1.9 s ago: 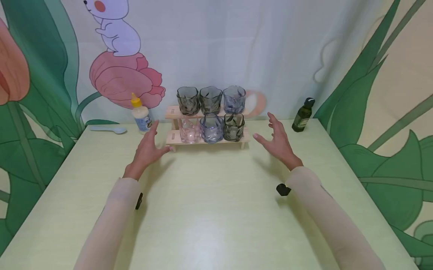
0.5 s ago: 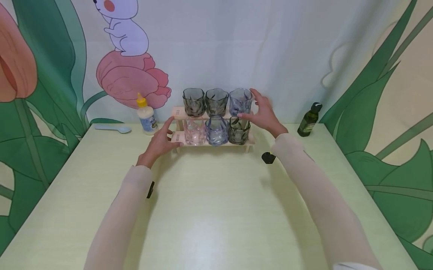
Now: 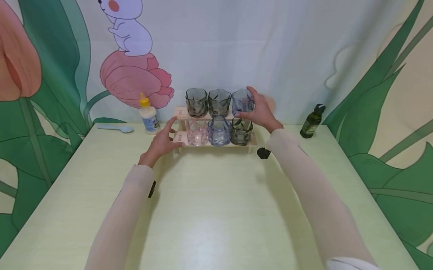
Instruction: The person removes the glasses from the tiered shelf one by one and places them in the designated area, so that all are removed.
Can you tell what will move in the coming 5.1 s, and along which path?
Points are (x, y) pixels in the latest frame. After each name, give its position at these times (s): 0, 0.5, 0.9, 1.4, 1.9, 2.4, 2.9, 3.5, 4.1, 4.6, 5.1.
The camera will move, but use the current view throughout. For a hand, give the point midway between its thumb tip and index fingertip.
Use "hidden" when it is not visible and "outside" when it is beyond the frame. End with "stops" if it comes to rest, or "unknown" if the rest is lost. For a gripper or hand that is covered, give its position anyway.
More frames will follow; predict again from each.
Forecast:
blue faceted glass: (243, 103) (243, 103) (242, 102) (243, 102) (244, 103) (247, 103) (250, 102) (256, 103) (262, 108) (267, 115) (273, 123)
right hand: (240, 103) (237, 101) (237, 101) (237, 101) (237, 101) (240, 102) (243, 99) (250, 100) (255, 105) (260, 112) (267, 119)

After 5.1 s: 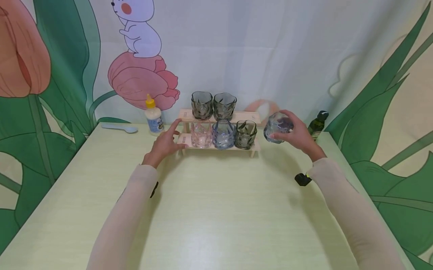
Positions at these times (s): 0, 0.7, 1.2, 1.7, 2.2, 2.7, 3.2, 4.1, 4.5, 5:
blue faceted glass: (277, 127) (280, 139) (280, 145) (278, 151) (276, 153) stops
right hand: (271, 124) (273, 134) (272, 140) (271, 145) (269, 148) (270, 150) (269, 150) (267, 134) (260, 121) (246, 110)

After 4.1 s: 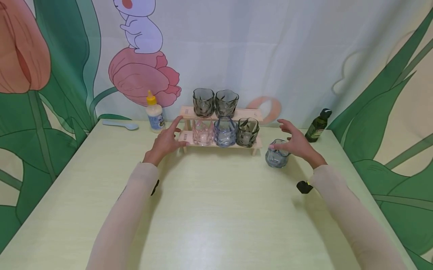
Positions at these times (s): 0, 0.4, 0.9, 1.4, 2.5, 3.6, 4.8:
right hand: (269, 132) (262, 119) (248, 108) (238, 104) (227, 102) (221, 102) (221, 102)

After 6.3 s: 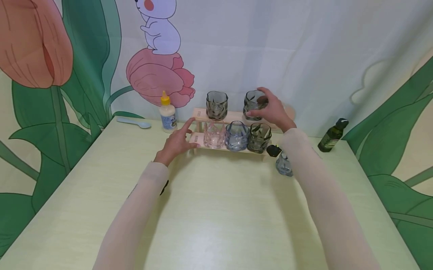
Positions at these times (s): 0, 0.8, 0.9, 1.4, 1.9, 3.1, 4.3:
smoky gray faceted glass: (255, 105) (271, 109) (272, 110) (280, 114) (287, 120) (309, 135) (322, 152)
right hand: (249, 103) (263, 107) (265, 108) (272, 111) (280, 116) (300, 129) (311, 146)

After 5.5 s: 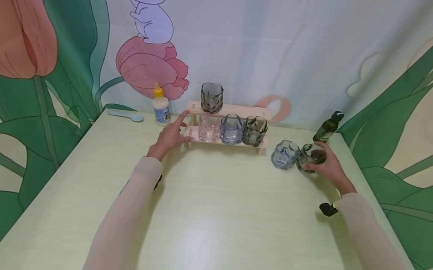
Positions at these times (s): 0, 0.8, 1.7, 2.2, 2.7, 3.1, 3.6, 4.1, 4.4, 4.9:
right hand: (301, 151) (301, 151) (296, 128) (273, 113) (254, 106) (245, 104) (235, 99) (223, 99) (217, 99) (210, 98)

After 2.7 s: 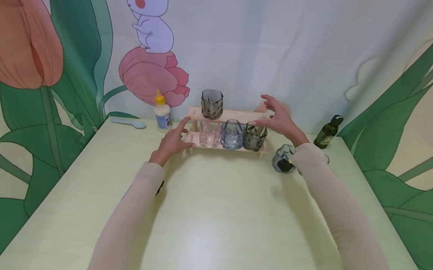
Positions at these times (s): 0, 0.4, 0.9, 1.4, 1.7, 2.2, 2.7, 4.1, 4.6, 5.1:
smoky gray faceted glass: (212, 104) (212, 104) (212, 104) (212, 104) (212, 104) (212, 103) (211, 104) (212, 103) (216, 101) (225, 98)
right hand: (254, 111) (245, 108) (234, 105) (223, 104) (217, 104) (210, 104) (207, 104) (207, 103) (210, 101) (220, 98)

